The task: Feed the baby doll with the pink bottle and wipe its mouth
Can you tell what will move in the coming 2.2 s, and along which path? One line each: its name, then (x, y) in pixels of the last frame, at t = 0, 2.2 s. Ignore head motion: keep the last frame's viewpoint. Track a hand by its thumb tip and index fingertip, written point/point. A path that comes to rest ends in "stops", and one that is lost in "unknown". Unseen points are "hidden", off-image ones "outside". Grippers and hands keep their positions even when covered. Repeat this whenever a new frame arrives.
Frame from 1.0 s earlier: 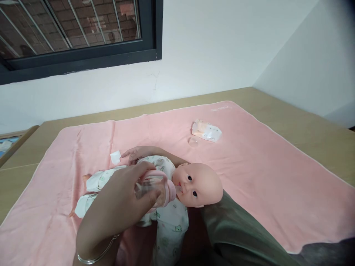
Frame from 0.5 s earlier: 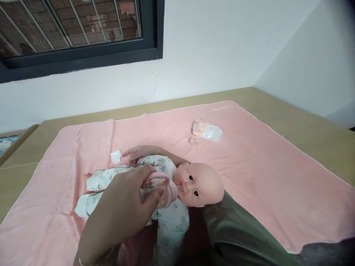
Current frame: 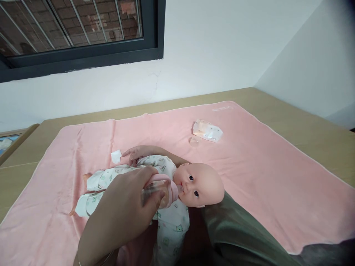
left hand: (155, 186)/(155, 191) (171, 189)/(166, 203)

